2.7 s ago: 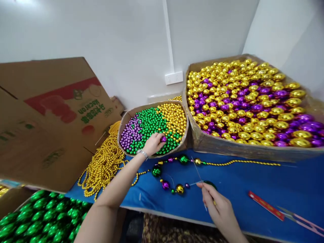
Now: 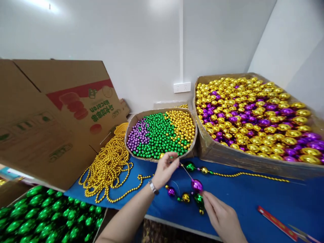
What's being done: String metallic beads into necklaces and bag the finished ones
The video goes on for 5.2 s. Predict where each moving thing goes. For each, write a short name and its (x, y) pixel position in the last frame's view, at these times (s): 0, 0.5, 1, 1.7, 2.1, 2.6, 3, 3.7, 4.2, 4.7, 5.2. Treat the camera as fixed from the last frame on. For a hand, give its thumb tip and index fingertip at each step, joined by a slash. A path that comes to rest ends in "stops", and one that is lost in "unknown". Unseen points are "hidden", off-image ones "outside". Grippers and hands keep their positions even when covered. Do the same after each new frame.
long beading needle: (188, 174) (189, 172) (189, 173) (189, 174) (187, 171) (184, 173) (183, 172) (192, 180) (195, 180) (194, 180) (193, 180)
large gold bead: (162, 156) (162, 156) (162, 156) (162, 156) (167, 157) (174, 157) (177, 160) (184, 168) (192, 173) (190, 173) (187, 174)
small green bead: hidden hidden (180, 159) (183, 165) (191, 176) (188, 179) (188, 178) (190, 176) (196, 181) (195, 181) (193, 182)
left hand: (179, 160)/(178, 155) (173, 144)/(174, 143) (180, 159)/(182, 156) (181, 163)/(185, 156) (170, 154)/(169, 154) (171, 151)/(176, 152) (173, 152)/(179, 155) (180, 165)/(182, 161) (179, 167)/(184, 162) (147, 140)/(145, 138) (159, 147)/(161, 144)

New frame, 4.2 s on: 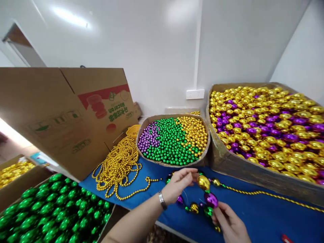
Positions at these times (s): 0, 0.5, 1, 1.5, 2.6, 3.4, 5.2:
long beading needle: (207, 190) (205, 190) (204, 190) (204, 191) (235, 205) (267, 190) (305, 185)
multicolored bead necklace: (188, 189) (188, 189) (188, 189) (188, 189) (192, 179) (187, 182) (174, 174)
large purple bead: (211, 200) (211, 201) (210, 202) (212, 205) (237, 227) (236, 230) (177, 202)
large gold bead: (204, 182) (201, 182) (198, 182) (198, 183) (238, 216) (245, 231) (189, 216)
small green bead: (208, 192) (206, 192) (204, 192) (204, 192) hidden hidden (182, 210)
small purple bead: hidden hidden (171, 154) (190, 170) (233, 209) (248, 227) (199, 222)
left hand: (191, 173)/(195, 169) (158, 143)/(156, 141) (170, 151)/(172, 148) (190, 168)/(191, 165) (240, 198)/(239, 199) outside/(244, 212) outside

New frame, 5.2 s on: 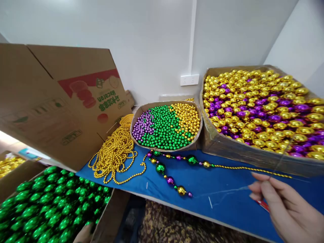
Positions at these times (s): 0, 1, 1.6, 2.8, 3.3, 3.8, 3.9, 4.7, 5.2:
long beading needle: (282, 157) (187, 182) (184, 183) (188, 173) (196, 170) (203, 168) (204, 168) (207, 163) (205, 165)
large green bead: hidden (169, 164) (172, 163) (189, 177) (199, 177) (209, 178) (210, 178) (214, 174) (211, 175)
small gold bead: hidden hidden hidden hidden hidden hidden hidden (193, 135) (198, 149)
left hand: (98, 231)/(97, 231) (163, 159)/(166, 155) (170, 162)/(167, 157) (187, 177)/(177, 156) (180, 130)/(183, 128) (187, 130)/(189, 129) (187, 130)/(189, 129) (192, 135)/(194, 133) (197, 149)/(196, 147)
right hand: (258, 185)/(251, 175) (205, 204)/(196, 196) (204, 205)/(195, 197) (202, 197)/(195, 192) unknown

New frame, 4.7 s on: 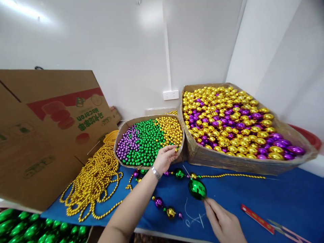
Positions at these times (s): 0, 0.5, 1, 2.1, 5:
long beading needle: (190, 177) (189, 179) (188, 180) (180, 184) hidden
large green bead: (197, 189) (195, 190) (196, 191) (188, 201) hidden
small gold bead: (176, 149) (180, 164) (179, 168) (180, 203) hidden
left hand: (175, 149)/(177, 147) (179, 164)/(178, 162) (182, 169)/(178, 165) (175, 178)/(176, 178) (207, 143)/(208, 141)
right hand: (207, 206)/(202, 201) (205, 206)/(199, 200) (206, 209)/(201, 200) (190, 197)/(185, 192) unknown

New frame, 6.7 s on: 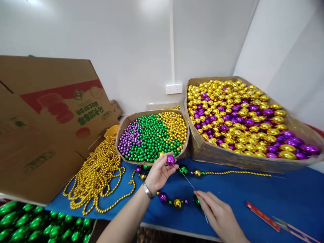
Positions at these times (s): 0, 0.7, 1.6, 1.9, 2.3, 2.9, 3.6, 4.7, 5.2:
long beading needle: (188, 181) (187, 183) (189, 186) (189, 185) (190, 185) (189, 173) (192, 172) (185, 173) (183, 176)
large purple bead: (171, 160) (171, 167) (177, 174) (177, 173) (177, 172) (198, 185) (200, 185) (197, 187) (195, 189)
large gold bead: (162, 155) (162, 155) (162, 155) (162, 155) (162, 155) (162, 155) (162, 155) (172, 160) (176, 162)
small green bead: hidden hidden hidden hidden hidden hidden (181, 160) (189, 177) (186, 180)
left hand: (167, 156)/(172, 153) (176, 174)/(173, 161) (182, 179)/(177, 161) (182, 177)/(177, 162) (183, 173)/(178, 165) (176, 147)/(179, 147) (181, 158)/(181, 156) (170, 154)/(173, 153) (173, 157)/(173, 155)
right hand: (200, 200)/(193, 192) (203, 202)/(196, 196) (205, 202)/(197, 196) (205, 201)/(196, 195) (203, 200)/(195, 194) (207, 198)/(201, 191) (210, 196)/(203, 190) (206, 199)/(199, 193) (205, 201)/(198, 196)

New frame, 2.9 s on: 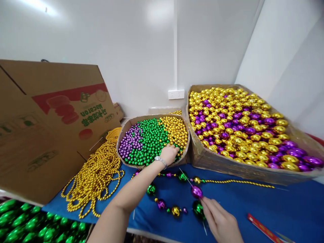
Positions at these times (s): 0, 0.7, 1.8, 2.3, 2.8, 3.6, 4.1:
long beading needle: (188, 180) (191, 179) (185, 180) (182, 182) (182, 182) (190, 185) (196, 185)
large gold bead: (162, 160) (162, 160) (172, 165) (175, 167) (175, 168) (185, 178) (192, 178)
small green bead: hidden (181, 165) (188, 184) (185, 187) (186, 187) (191, 186) (197, 185)
left hand: (176, 152)/(179, 152) (180, 164)/(181, 162) (170, 159)/(173, 158) (173, 162)/(173, 160) (175, 165)/(174, 161) (189, 180)/(181, 166) (177, 159)/(176, 154)

